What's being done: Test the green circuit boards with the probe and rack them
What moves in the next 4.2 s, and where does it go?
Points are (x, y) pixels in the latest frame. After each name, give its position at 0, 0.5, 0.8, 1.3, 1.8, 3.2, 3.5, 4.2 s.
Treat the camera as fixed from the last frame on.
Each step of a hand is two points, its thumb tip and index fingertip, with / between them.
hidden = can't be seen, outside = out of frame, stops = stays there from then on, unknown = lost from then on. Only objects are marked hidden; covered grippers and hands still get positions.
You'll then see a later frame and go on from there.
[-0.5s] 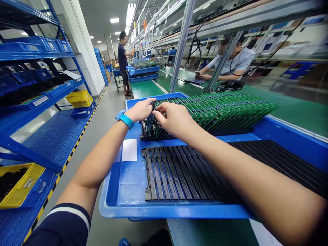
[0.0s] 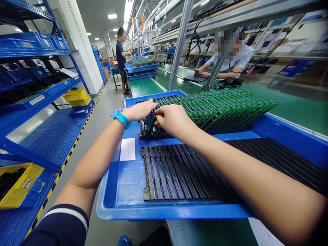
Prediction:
left hand: (156, 102)/(158, 103) (159, 131)/(167, 102) (170, 128)/(177, 103) (171, 141)/(188, 134) (193, 143)/(214, 140) outside unknown
right hand: (158, 116)/(152, 119) (224, 71)/(217, 77) (266, 102)/(255, 109) (201, 181)/(195, 173) (203, 182)/(197, 175) unknown

